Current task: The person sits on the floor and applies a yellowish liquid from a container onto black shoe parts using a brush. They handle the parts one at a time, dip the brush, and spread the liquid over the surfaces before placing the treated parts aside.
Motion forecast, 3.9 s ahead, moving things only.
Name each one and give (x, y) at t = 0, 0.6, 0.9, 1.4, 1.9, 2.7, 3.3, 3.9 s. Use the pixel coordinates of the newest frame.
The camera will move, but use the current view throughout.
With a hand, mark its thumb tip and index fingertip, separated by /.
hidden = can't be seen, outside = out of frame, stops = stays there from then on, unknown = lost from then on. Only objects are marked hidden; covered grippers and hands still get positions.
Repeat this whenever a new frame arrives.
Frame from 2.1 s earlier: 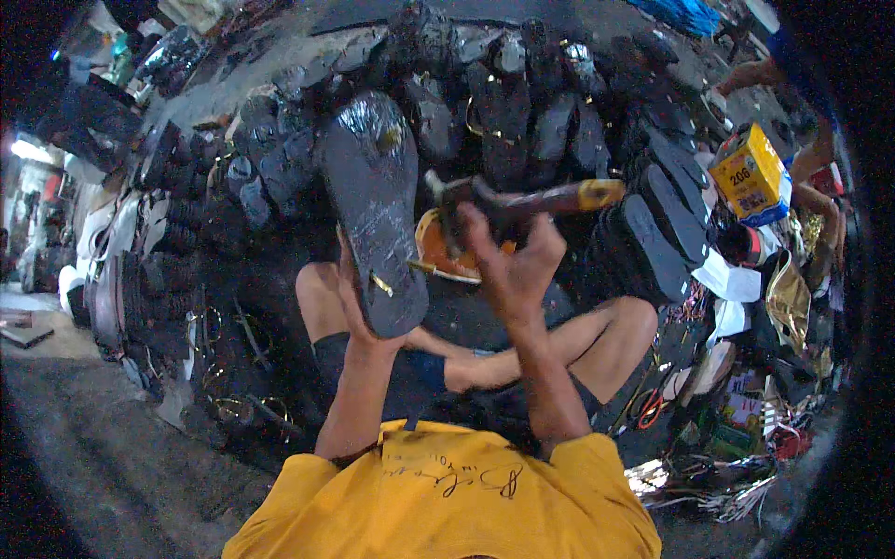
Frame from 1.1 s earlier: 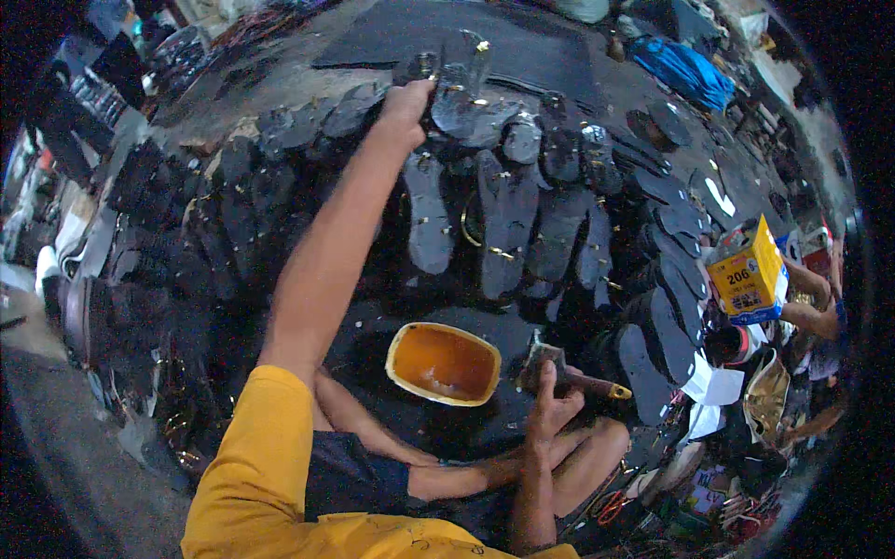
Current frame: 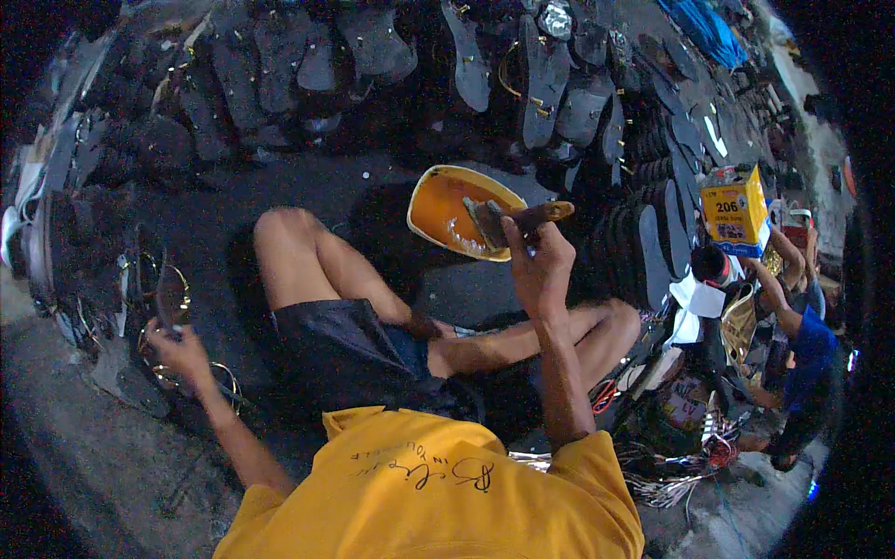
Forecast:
wide wooden-handled brush: (512, 219) (549, 250) (574, 248) (583, 206) (559, 172) (516, 302) (631, 259) (598, 241)
black sandal with gold strap: (165, 291) (323, 319) (313, 310) (370, 253) (408, 261) (380, 184) outside hidden
left hand: (179, 328)/(154, 319) (296, 298)/(283, 284) (317, 360)/(307, 345) (328, 296)/(371, 268) (363, 317)/(394, 271) (333, 252)/(380, 224) outside (534, 85)/(525, 69)
right hand: (510, 226)/(519, 217) (558, 238)/(560, 237) (588, 245)/(581, 238) (573, 198)/(577, 182) (537, 157)/(535, 166) (453, 309)/(488, 278) (616, 243)/(615, 242) (602, 242)/(594, 244)

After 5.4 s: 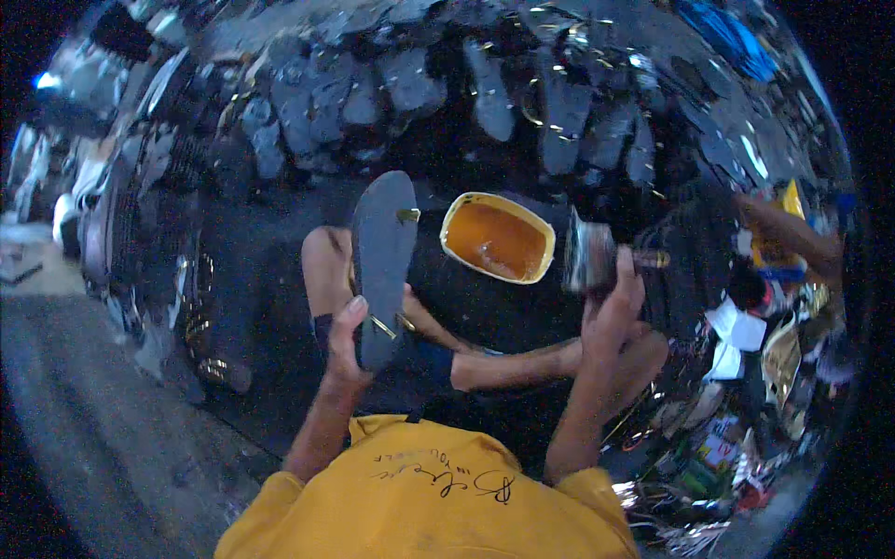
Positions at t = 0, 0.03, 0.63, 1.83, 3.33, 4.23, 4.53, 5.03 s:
wide wooden-handled brush: (608, 257) (608, 244) (556, 218) (540, 323) (601, 278) (578, 277) (562, 257) (555, 257)
black sandal with gold strap: (383, 266) (393, 266) (446, 259) (387, 155) hidden hidden hidden hidden
black sandal with gold strap: (224, 373) (224, 373) (224, 373) (224, 373) (283, 372) (327, 262) (348, 263) (319, 251)
left hand: (366, 304)/(386, 285) (361, 299)/(397, 284) (406, 287)/(449, 262) (334, 177)/(368, 152) (298, 325)/(281, 309) (307, 270)/(299, 251) (319, 279)/(321, 255) (290, 270)/(296, 250)
right hand: (606, 256)/(607, 255) (615, 244)/(615, 242) (534, 216)/(549, 211) (498, 322)/(518, 302) (613, 274)/(590, 279) (590, 271)/(567, 281) (583, 260)/(558, 262) (662, 454)/(673, 456)

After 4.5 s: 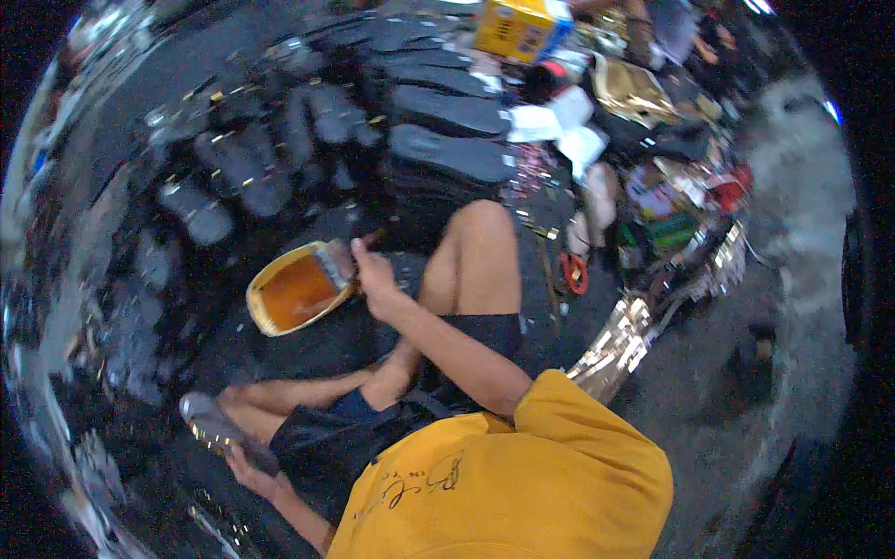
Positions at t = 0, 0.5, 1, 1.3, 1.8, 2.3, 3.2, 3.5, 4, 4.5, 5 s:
wide wooden-handled brush: (345, 257) (328, 268) stops
black sandal with gold strap: (227, 432) (222, 439) (215, 438) (211, 445) stops
left hand: (240, 456)/(227, 439) (229, 468)/(220, 451) (233, 462)/(225, 450) (232, 466)/(226, 458) (244, 470)/(226, 466) (239, 467)/(229, 460) (240, 465)/(232, 456) (243, 468)/(227, 461) stops
right hand: (358, 242)/(350, 261) (603, 255)/(613, 245) (584, 259)/(610, 252) (576, 256)/(611, 259) (604, 272)/(617, 265) (593, 267)/(617, 275) (605, 266)/(625, 262) (584, 270)/(595, 263) stops

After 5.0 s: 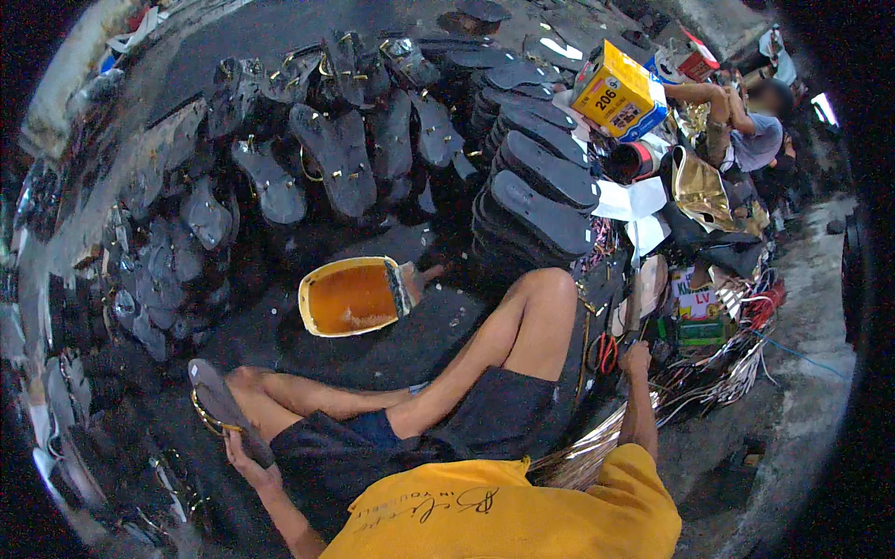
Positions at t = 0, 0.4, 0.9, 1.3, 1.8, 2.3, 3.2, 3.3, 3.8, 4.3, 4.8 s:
black smartphone: (631, 342) (634, 344) (634, 348) (634, 351) (655, 360) (655, 360) (658, 360) (657, 358) (641, 385) stops
left hand: (237, 437)/(230, 424) (238, 437)/(230, 427) (229, 436)/(227, 420) (223, 435)/(225, 420) (231, 443)/(215, 424) (248, 446)/(215, 428) (221, 434)/(222, 419) (219, 436)/(218, 421) (226, 436)/(219, 418) (216, 433)/(216, 418) (228, 432)/(213, 420)
right hand: (623, 355)/(639, 348) (626, 353)/(643, 350) (623, 352)/(642, 351) (624, 359)/(642, 357) (649, 362)/(647, 361) (644, 363)/(647, 358) (648, 364)/(648, 358) (647, 363)/(647, 357) (641, 392)/(655, 378) stops

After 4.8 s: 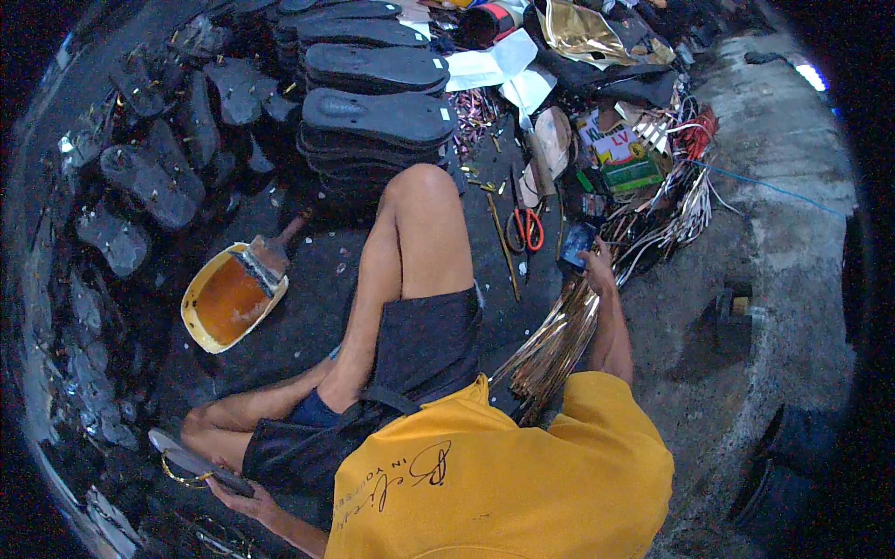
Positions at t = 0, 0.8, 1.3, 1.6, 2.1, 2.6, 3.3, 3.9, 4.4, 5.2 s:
wide wooden-handled brush: (271, 253) (271, 253) (271, 253) (271, 253) (271, 253) (271, 253) (271, 253) (271, 253) (288, 247) (308, 281)
black sandal with gold strap: (199, 463) (203, 459) (199, 464) (195, 469) (199, 463) (202, 464) (200, 462) (198, 467) (225, 446) (175, 397)
black smartphone: (576, 247) (579, 242) (568, 235) (558, 235) (566, 231) (569, 226) (569, 228) (559, 230) stops
left hand: (222, 479)/(207, 476) (231, 479)/(210, 472) (216, 488)/(206, 474) (216, 494)/(202, 481) (218, 484)/(209, 474) (224, 483)/(211, 478) (221, 487)/(208, 471) (214, 489)/(201, 477) (234, 474)/(211, 477) (207, 432)/(191, 415)
right hand: (581, 253)/(595, 236) (591, 239)/(593, 235) (581, 230)/(576, 233) (563, 237)/(570, 230) (581, 215)/(579, 230) (579, 209)/(587, 225) (578, 211)/(588, 226) (573, 180)/(571, 174) (277, 244)/(285, 242) (298, 264)/(307, 254)

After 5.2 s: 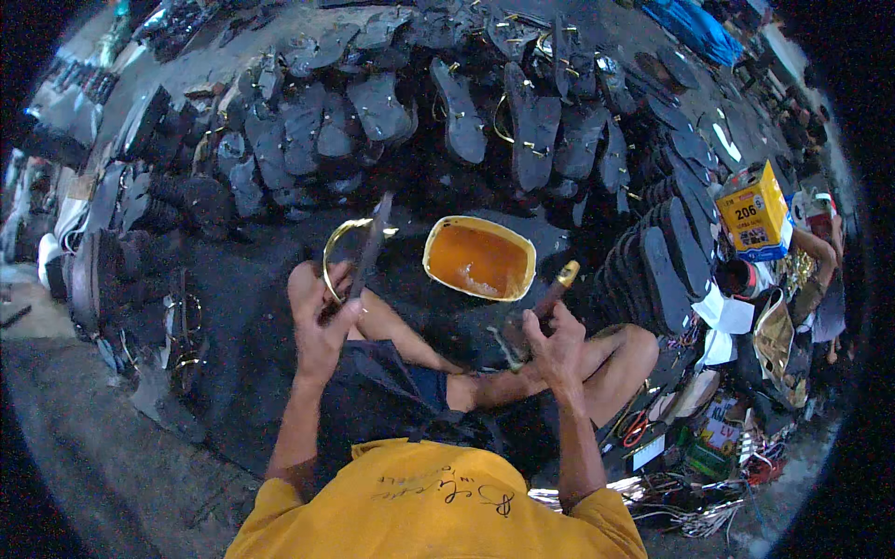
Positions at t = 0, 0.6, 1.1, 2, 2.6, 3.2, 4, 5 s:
wide wooden-handled brush: (536, 316) (552, 220) (526, 252) (629, 280) (573, 278) (523, 258) stops
black sandal with gold strap: (366, 254) (437, 273) (424, 207) (213, 90) hidden hidden hidden hidden
black sandal with gold strap: (185, 328) (185, 328) (185, 328) (185, 328) (184, 315) (184, 311) (199, 319) (209, 349)
black smartphone: (647, 453) (647, 453) (647, 453) (647, 453) (647, 453) (647, 453) (651, 445) (666, 437)
left hand: (360, 305)/(353, 276) (406, 317)/(439, 280) (382, 241)/(417, 221) (173, 112)/(211, 83) (173, 243)/(149, 245) (202, 333)/(186, 328) (212, 331)/(189, 331) (215, 323)/(203, 316)
right hand: (544, 300)/(550, 300) (517, 219)/(529, 216) (490, 263)/(511, 249) (620, 268)/(624, 276) (588, 271)/(577, 273) (602, 339)/(613, 335) (648, 434)/(663, 449) (665, 427)/(672, 452)

